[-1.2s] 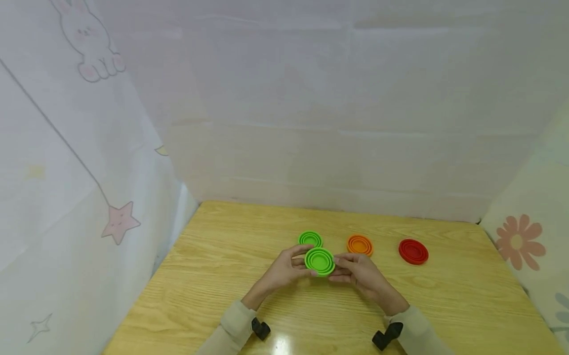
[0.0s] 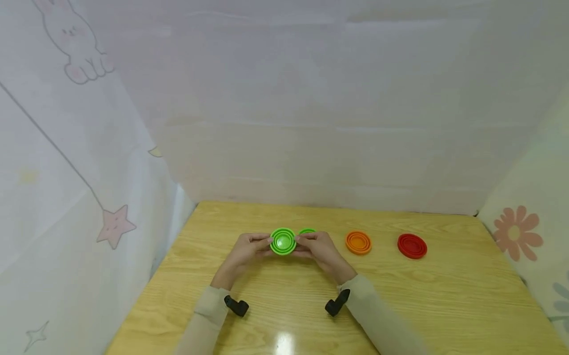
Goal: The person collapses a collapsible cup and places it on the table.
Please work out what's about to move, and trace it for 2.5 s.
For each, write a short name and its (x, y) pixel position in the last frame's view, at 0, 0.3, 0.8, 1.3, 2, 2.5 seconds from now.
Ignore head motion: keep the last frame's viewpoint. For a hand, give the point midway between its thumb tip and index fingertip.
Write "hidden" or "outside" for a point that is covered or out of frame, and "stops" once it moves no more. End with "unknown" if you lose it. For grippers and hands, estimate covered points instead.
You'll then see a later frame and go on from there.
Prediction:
green collapsible cup: (283, 242) (272, 239) (264, 234) (259, 235) stops
left hand: (266, 239) (256, 236) (247, 232) (243, 232) (241, 235) unknown
right hand: (286, 239) (275, 236) (266, 232) (262, 233) (264, 239) unknown

